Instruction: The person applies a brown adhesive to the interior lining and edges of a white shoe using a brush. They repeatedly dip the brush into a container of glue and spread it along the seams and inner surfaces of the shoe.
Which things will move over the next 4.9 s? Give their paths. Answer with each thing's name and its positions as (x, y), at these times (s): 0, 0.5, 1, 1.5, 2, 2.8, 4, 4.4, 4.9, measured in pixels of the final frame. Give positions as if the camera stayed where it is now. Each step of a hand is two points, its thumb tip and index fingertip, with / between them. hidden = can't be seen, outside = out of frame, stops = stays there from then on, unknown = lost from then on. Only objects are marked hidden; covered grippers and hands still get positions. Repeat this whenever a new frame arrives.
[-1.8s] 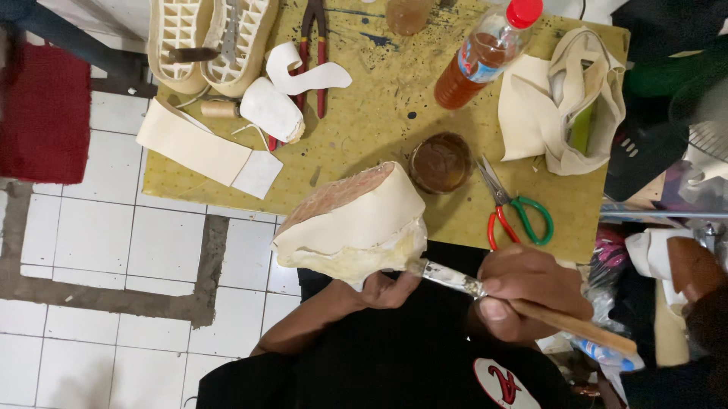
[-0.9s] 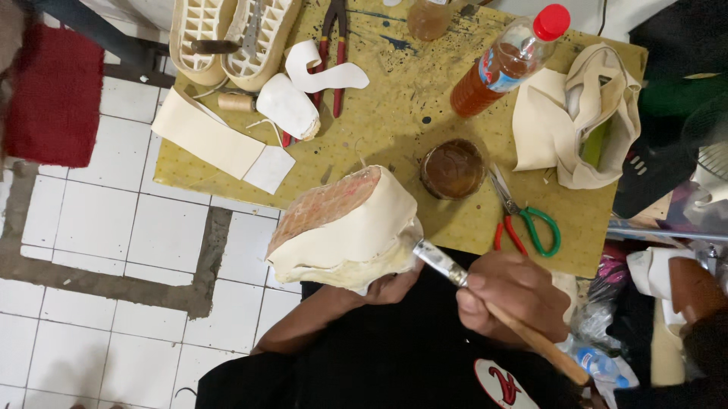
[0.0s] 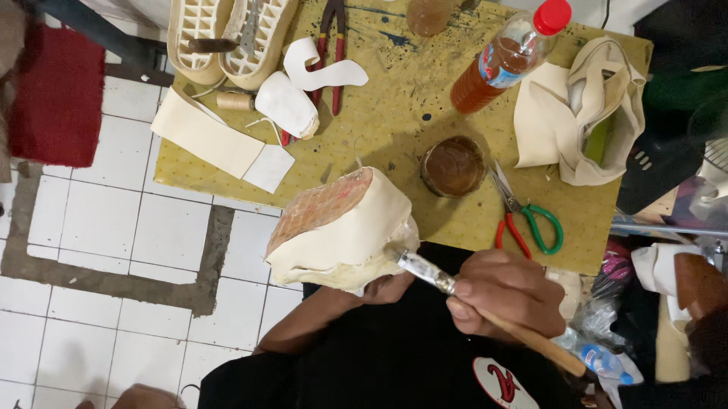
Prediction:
white unfinished shoe: (344, 233) (344, 232) (347, 231) (398, 231) (385, 217) (380, 216) (374, 216) (379, 218) (373, 215)
wooden-handled glue brush: (483, 309) (518, 287) (524, 280) (544, 258) (551, 297) (549, 304) (549, 294) (545, 279) (517, 302)
left hand: (407, 255)/(415, 247) (413, 267)/(413, 259) (400, 272)/(418, 261) (386, 254)/(382, 269) (389, 267)/(405, 259) (391, 259)/(408, 249) (390, 261)/(397, 252) (389, 257)/(387, 259) (382, 254)/(384, 251)
right hand: (462, 297)/(470, 290) (482, 277)/(490, 270) (486, 283)/(481, 271) (521, 273)/(511, 252) (501, 304)/(503, 289) (497, 302)/(496, 286) (491, 290)/(492, 280) (494, 287)/(487, 266) (475, 297)/(471, 292)

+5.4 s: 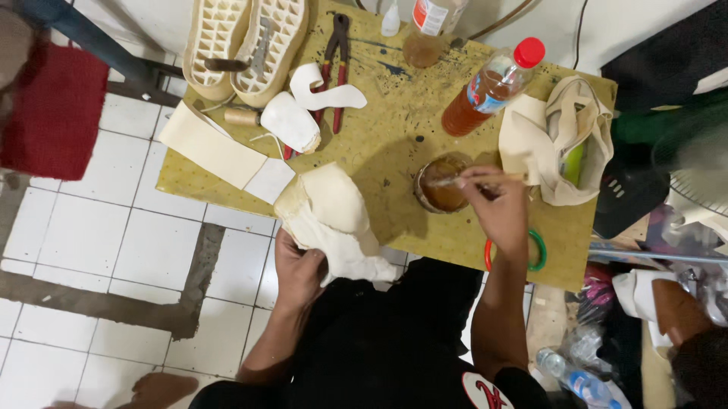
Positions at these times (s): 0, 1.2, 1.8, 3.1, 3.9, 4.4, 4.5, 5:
white unfinished shoe: (330, 222) (346, 252) (407, 240) (418, 250) (424, 256) stops
wooden-handled glue brush: (478, 180) (502, 195) (552, 229) (537, 304) (557, 314) (557, 333) stops
left hand: (339, 252)/(324, 216) (344, 275)/(336, 257) (415, 247)/(403, 252) (434, 270)/(415, 270) (438, 285)/(425, 274) (435, 281)/(430, 266) (433, 279)/(431, 262) (435, 281)/(428, 260)
right hand: (461, 186)/(460, 186) (502, 188)/(497, 201) (565, 231)/(541, 223) (501, 321)/(488, 304) (513, 324)/(504, 303) (529, 344)/(503, 328) (523, 343)/(501, 328) (533, 351)/(500, 328)

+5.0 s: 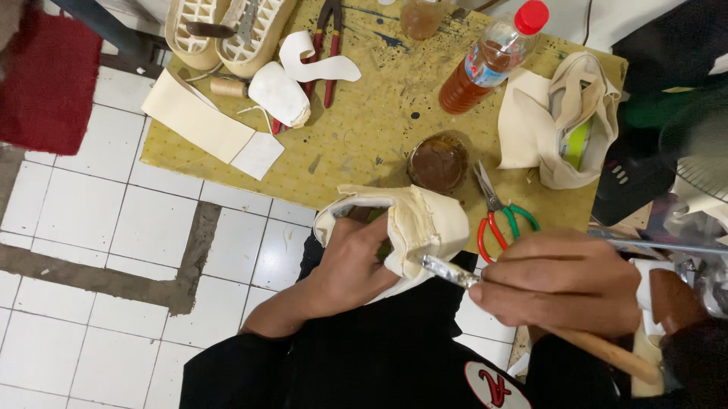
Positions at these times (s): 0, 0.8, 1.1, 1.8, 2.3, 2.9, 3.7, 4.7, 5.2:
white unfinished shoe: (406, 233) (406, 238) (406, 238) (405, 239) (405, 238) (402, 238) (397, 237) (395, 227) (376, 205)
wooden-handled glue brush: (532, 315) (549, 307) (531, 310) (525, 333) (539, 338) (531, 328) (522, 307) (615, 215) (488, 168)
left hand: (419, 261)/(412, 240) (422, 268)/(413, 246) (411, 255)/(406, 251) (407, 260)/(410, 255) (409, 258)/(411, 249) (404, 256)/(409, 247) (406, 256)/(409, 241) (400, 239)/(396, 239) (326, 260)/(371, 200)
right hand: (509, 334)/(477, 309) (490, 320)/(486, 296) (480, 323)/(475, 301) (488, 337)/(471, 317) (485, 337)/(477, 315) (479, 319)/(469, 303) (480, 307)/(470, 282) (575, 211)/(588, 214) (462, 182)/(463, 172)

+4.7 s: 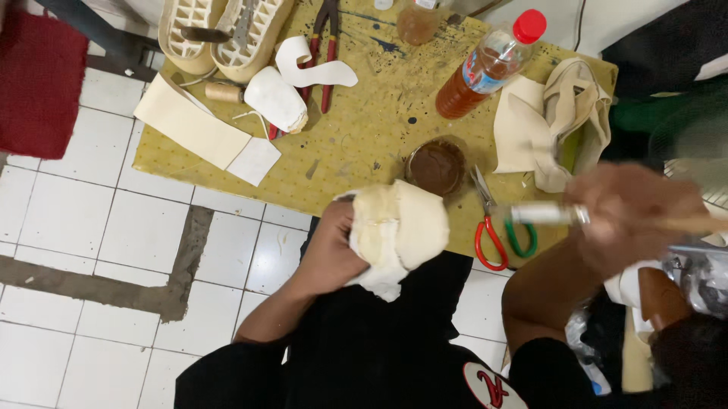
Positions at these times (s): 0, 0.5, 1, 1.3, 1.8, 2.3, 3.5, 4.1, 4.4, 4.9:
white unfinished shoe: (396, 231) (377, 208) (379, 200) (383, 212) (394, 228) (391, 232) (380, 233) (379, 233) (373, 229) (371, 227)
wooden-handled glue brush: (614, 218) (485, 171) (529, 162) (571, 167) (558, 253) (544, 252) (527, 270) (530, 275) (529, 268) (531, 262)
left hand: (402, 243)/(397, 243) (326, 264)/(371, 204) (366, 256)/(382, 196) (380, 253)/(397, 246) (386, 264)/(410, 260) (381, 269)/(412, 260) (381, 285)/(385, 290) (385, 286)/(390, 288) (386, 288)/(392, 286) (389, 287)/(398, 281)
right hand: (575, 215)/(588, 217) (459, 184)/(460, 174) (513, 164)/(510, 168) (586, 164)/(563, 170) (500, 267)/(499, 250) (477, 259)/(482, 246) (464, 278)/(463, 267) (463, 284)/(463, 273) (461, 271)/(464, 263) (461, 266)/(465, 256)

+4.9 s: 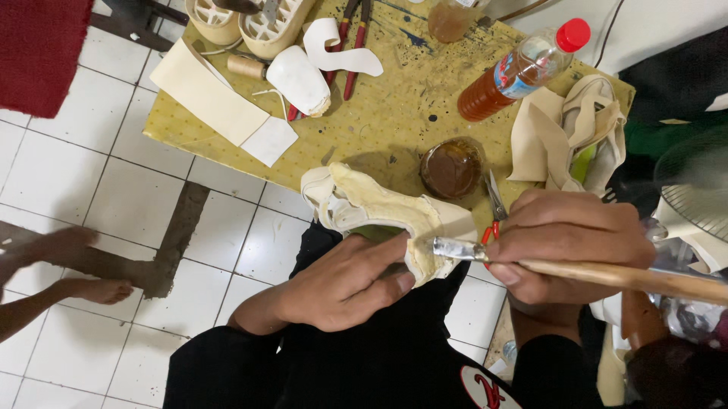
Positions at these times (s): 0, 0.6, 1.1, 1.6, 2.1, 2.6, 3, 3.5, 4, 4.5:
white unfinished shoe: (398, 220) (404, 223) (397, 218) (389, 212) (390, 214) (403, 220) (413, 229) stops
wooden-handled glue brush: (569, 269) (576, 276) (572, 216) (567, 231) (574, 252) (576, 275) (577, 277) (549, 310) (544, 317) (544, 301)
left hand: (413, 282)/(420, 277) (409, 277)/(417, 278) (412, 279)/(425, 273) (414, 272)/(411, 270) (414, 270)/(406, 273) (411, 267)/(409, 275) (398, 254)/(426, 244) (403, 247)/(439, 231) stops
right hand: (495, 267)/(498, 257) (504, 281)/(502, 267) (507, 222)/(503, 220) (487, 231)/(489, 237) (493, 255)/(495, 237) (494, 274)/(491, 264) (502, 286)/(497, 275) (490, 304)/(478, 296) (489, 320)/(474, 301) (480, 300)/(475, 284)

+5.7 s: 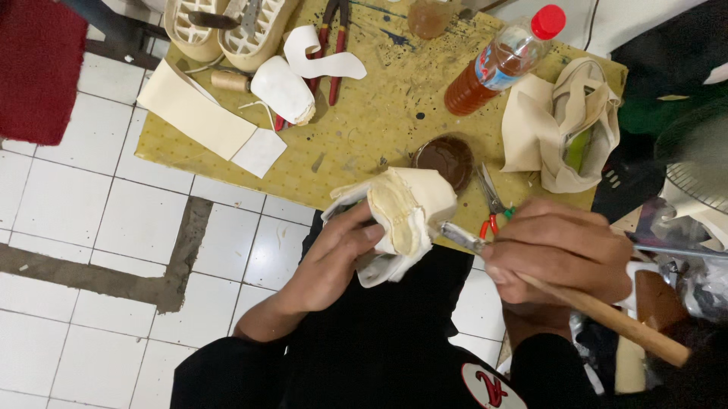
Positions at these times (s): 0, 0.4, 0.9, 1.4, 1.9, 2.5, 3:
white unfinished shoe: (396, 218) (386, 204) (377, 216) (364, 226) (364, 226) (356, 228) (346, 227)
wooden-handled glue brush: (552, 286) (633, 223) (485, 169) (523, 189) (548, 285) (509, 310) (475, 332)
left hand: (379, 235)/(409, 207) (348, 238)/(375, 215) (362, 240)/(370, 195) (364, 229)/(383, 190) (357, 254)/(372, 206) (391, 282)/(361, 228) (355, 227)/(393, 231)
right hand: (487, 277)/(481, 265) (606, 215)/(619, 207) (463, 173)/(466, 166) (509, 179)/(508, 183) (542, 292)/(534, 274) (489, 313)/(481, 294) (457, 322)/(457, 311)

